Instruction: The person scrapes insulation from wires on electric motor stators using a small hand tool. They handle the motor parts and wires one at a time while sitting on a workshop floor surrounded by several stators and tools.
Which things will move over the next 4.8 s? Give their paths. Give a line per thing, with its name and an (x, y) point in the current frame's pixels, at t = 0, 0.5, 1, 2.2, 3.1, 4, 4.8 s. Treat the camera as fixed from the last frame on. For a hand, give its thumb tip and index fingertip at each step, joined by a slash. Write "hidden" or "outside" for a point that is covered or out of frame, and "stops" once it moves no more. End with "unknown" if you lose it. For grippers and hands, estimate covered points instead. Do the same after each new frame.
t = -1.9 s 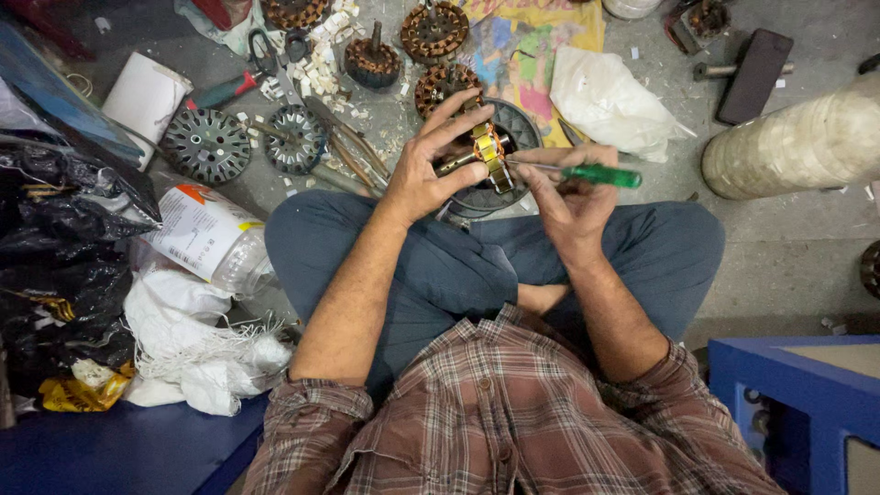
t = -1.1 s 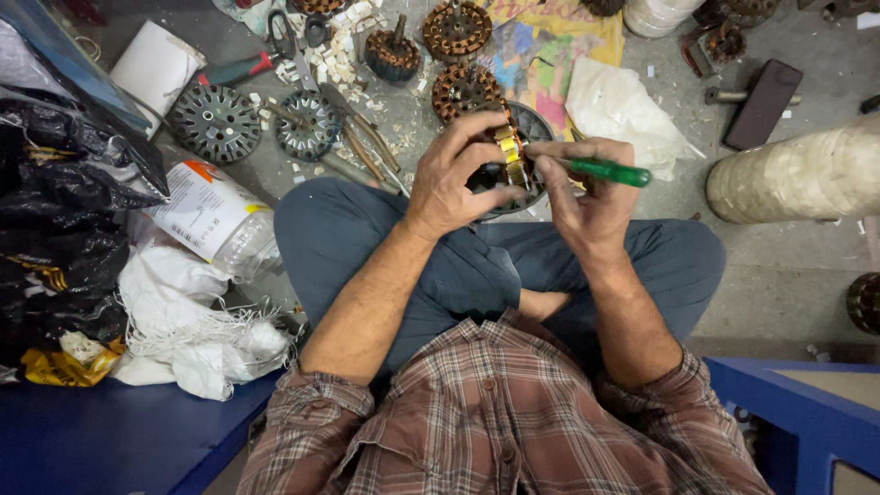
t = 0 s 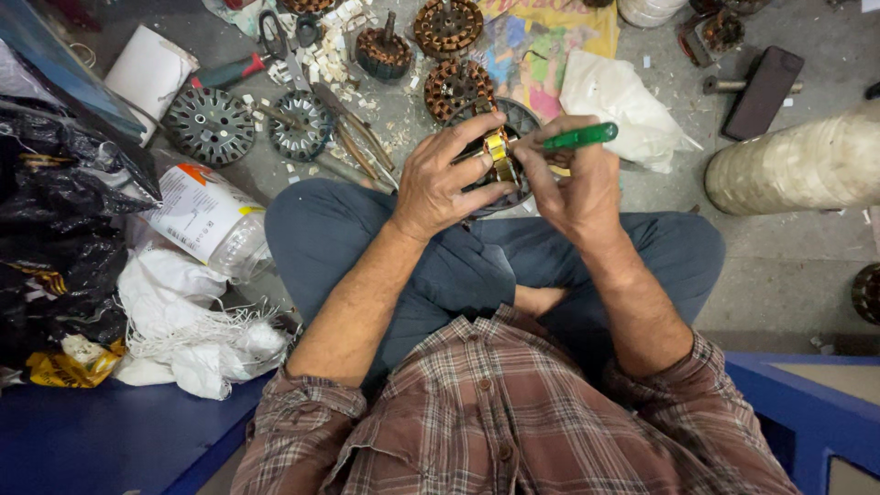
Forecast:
copper-wound stator with yellow band and steel shaft: (496, 147) (499, 151) (510, 144) stops
green-handled screwdriver: (561, 140) (587, 127) (561, 205) stops
small white insulation paper piece: hidden hidden hidden hidden (540, 267) (544, 197) (544, 157)
small white insulation paper piece: hidden hidden hidden hidden hidden (526, 194) (488, 112)
left hand: (508, 192)/(495, 162) (513, 187)/(488, 153) (431, 101)/(434, 102) (444, 99)/(440, 94) (531, 280)/(526, 269) (514, 196)/(514, 186) (509, 167)/(496, 112)
right hand: (524, 150)/(547, 130) (581, 161)/(585, 153) (626, 79)/(619, 70) (627, 67)/(628, 62) (541, 272)/(550, 259) (553, 208)/(556, 195) (551, 165)/(554, 154)

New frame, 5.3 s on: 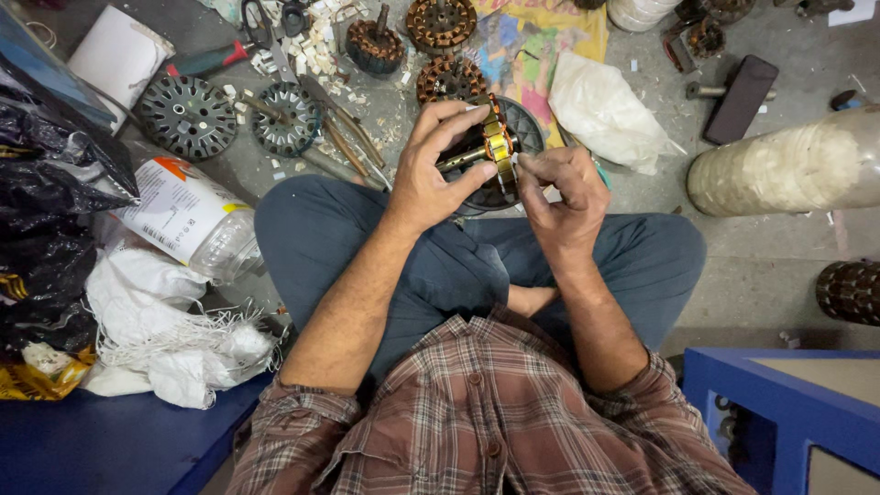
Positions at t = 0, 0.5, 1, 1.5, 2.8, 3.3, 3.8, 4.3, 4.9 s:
small white insulation paper piece: (471, 112) (472, 111) (468, 122) (467, 125) hidden hidden hidden hidden (487, 95)
left hand: (493, 168)/(482, 110) (489, 168)/(483, 112) (489, 167)/(480, 125) (486, 168)/(480, 128) (484, 173)/(480, 153) (486, 179)/(477, 163) (483, 176)/(475, 163) (489, 176)/(486, 159) (517, 207)/(480, 98)
right hand: (523, 172)/(528, 156) (517, 170)/(521, 160) (513, 158)/(528, 155) (511, 164)/(518, 159) (517, 162)/(520, 156) (513, 165)/(514, 158) (510, 160)/(514, 151) (515, 159)/(524, 145) (540, 214)/(548, 200)

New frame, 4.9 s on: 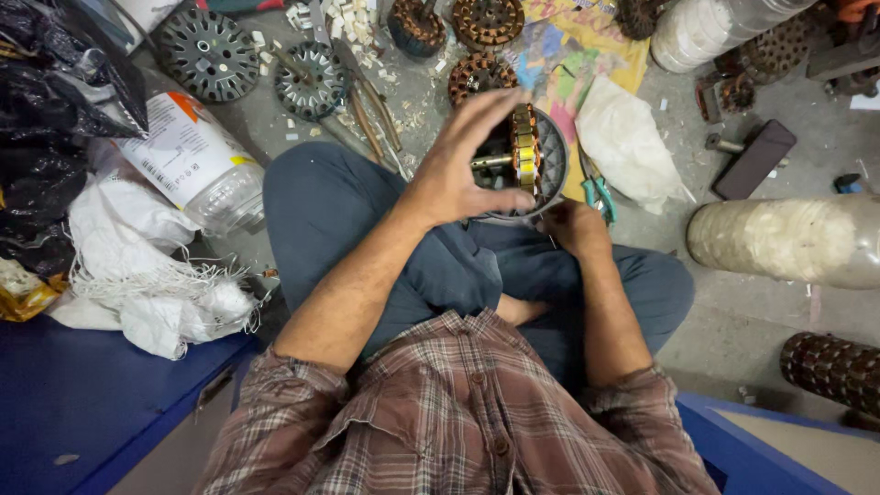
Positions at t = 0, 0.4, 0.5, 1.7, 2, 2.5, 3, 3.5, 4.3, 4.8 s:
copper-wound stator with yellow band and steel shaft: (524, 153) (542, 154) (548, 157) (542, 163) (535, 165) (554, 162) (556, 163) (559, 163) (553, 163) (539, 160)
green-handled screwdriver: (547, 230) (605, 185) (658, 193) (667, 164) (646, 203) (619, 230) (613, 241) (604, 239) (632, 231) (593, 226)
left hand: (530, 211)/(518, 96) (550, 213)/(555, 91) (555, 213)/(557, 92) (547, 221)/(548, 95) (547, 218)/(550, 91) (541, 216)/(580, 108) (545, 219)/(581, 109) (542, 219)/(582, 111) (541, 219)/(576, 112) (539, 218)/(556, 107)
right hand: (542, 226)/(553, 213) (586, 195)/(594, 190) (618, 190)/(643, 180) (616, 160)/(652, 151) (612, 198)/(645, 191) (579, 222)/(625, 218) (572, 223)/(604, 223) (568, 209)/(602, 214) (586, 216)/(625, 218) (558, 209)/(594, 209)

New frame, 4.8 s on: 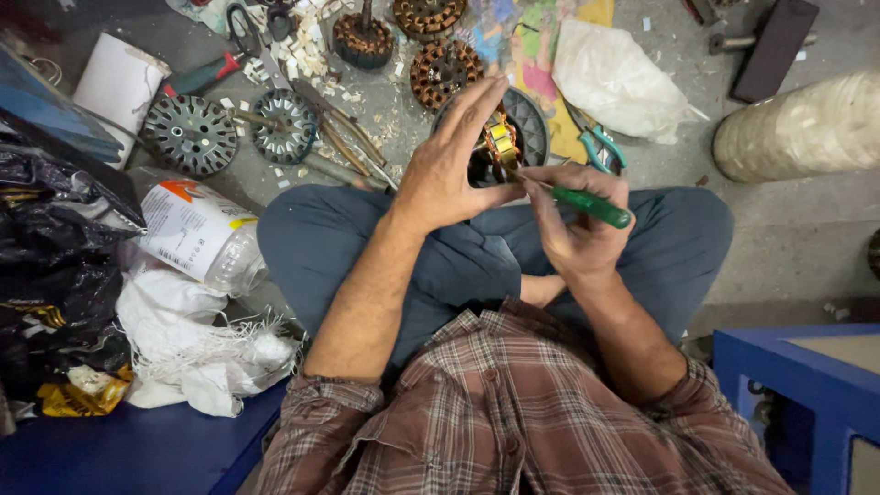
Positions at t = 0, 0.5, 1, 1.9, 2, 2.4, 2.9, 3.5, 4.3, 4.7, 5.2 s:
copper-wound stator with yellow band and steel shaft: (500, 142) (490, 146) (485, 144) (484, 147) (481, 148) (483, 151) (478, 154) (476, 155) (479, 152) (485, 151) (479, 137)
green-handled screwdriver: (571, 197) (469, 208) (569, 179) (564, 137) (565, 140) (567, 160) (585, 141) (543, 121) (557, 116) (555, 122) (561, 131)
small white insulation paper piece: hidden hidden (491, 81) (489, 89) (487, 89) (487, 93) (484, 93) (485, 94) (482, 92) (487, 88) (452, 109)
left hand: (522, 199)/(498, 83) (492, 180)/(498, 89) (482, 172)/(479, 84) (476, 171)/(476, 92) (476, 169)/(473, 92) (475, 169)/(473, 94) (473, 171)/(470, 94) (468, 158)/(469, 96) (469, 157)/(469, 94) (473, 158)/(473, 91) (441, 125)/(434, 103)
right hand: (533, 187)/(566, 179) (493, 197)/(474, 179) (534, 173)/(560, 160) (516, 151)/(548, 126) (518, 154)/(550, 130) (515, 160)/(548, 152) (528, 152)/(563, 131) (508, 145)/(534, 106) (514, 135)/(545, 106) (516, 143)/(548, 113) (562, 162)/(568, 134)

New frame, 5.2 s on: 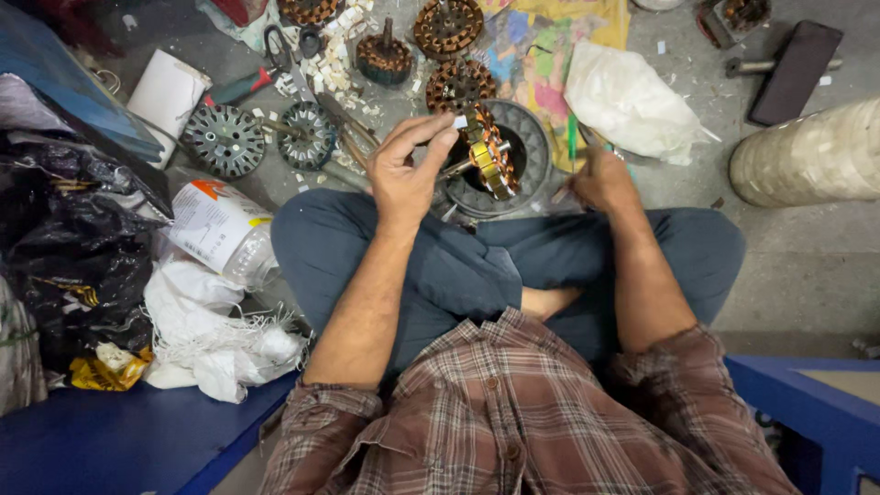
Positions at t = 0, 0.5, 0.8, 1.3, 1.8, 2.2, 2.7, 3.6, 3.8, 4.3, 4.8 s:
small white insulation paper piece: (461, 121) (499, 175) (506, 186) (508, 164) (502, 157) (506, 158) (508, 158) (504, 156) (502, 154) hidden hidden
left hand: (450, 135)/(444, 115) (485, 182)/(483, 163) (495, 189)/(494, 172) (481, 172)/(468, 128) (480, 170)/(469, 111) (482, 169)/(472, 110) (486, 168)/(476, 110) (483, 169)/(475, 114) stops
right hand: (572, 178)/(579, 151) (529, 198)/(530, 164) (511, 201)/(511, 180) (517, 175)/(518, 161) (515, 169)/(515, 155) (516, 167)/(520, 159) (519, 167)/(523, 157) (513, 165)/(520, 163) (511, 165)/(517, 162) (509, 168)/(510, 152) (509, 164)/(508, 154)

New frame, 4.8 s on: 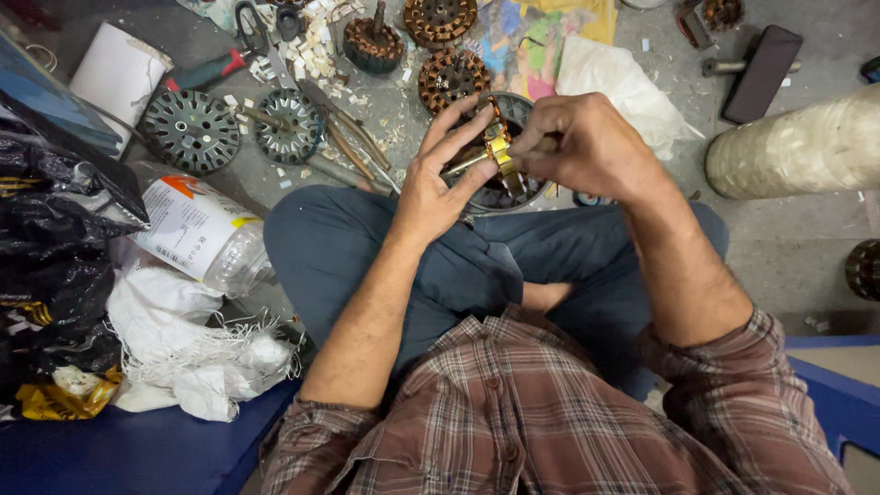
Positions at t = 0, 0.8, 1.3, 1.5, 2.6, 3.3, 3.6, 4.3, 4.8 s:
copper-wound stator with yellow band and steel shaft: (500, 150) (499, 151) (491, 151) (492, 152) (491, 151) (503, 150) (503, 150) (530, 137) (533, 131)
green-handled screwdriver: (559, 132) (559, 132) (559, 132) (559, 132) (559, 132) (559, 132) (559, 132) (624, 174) (585, 191)
left hand: (494, 169)/(489, 113) (489, 173)/(476, 113) (482, 175)/(475, 153) (482, 175)/(477, 155) (481, 168)/(479, 155) (458, 148)/(455, 129) (517, 196)/(477, 97) (539, 195)/(514, 64) (543, 190)/(519, 64)
right hand: (521, 162)/(520, 151) (518, 155)/(513, 141) (516, 154)/(511, 144) (518, 156)/(513, 146) (507, 161)/(519, 147) (587, 124)/(595, 126) (557, 176)/(569, 161) (581, 166)/(597, 157) (557, 173)/(570, 162)

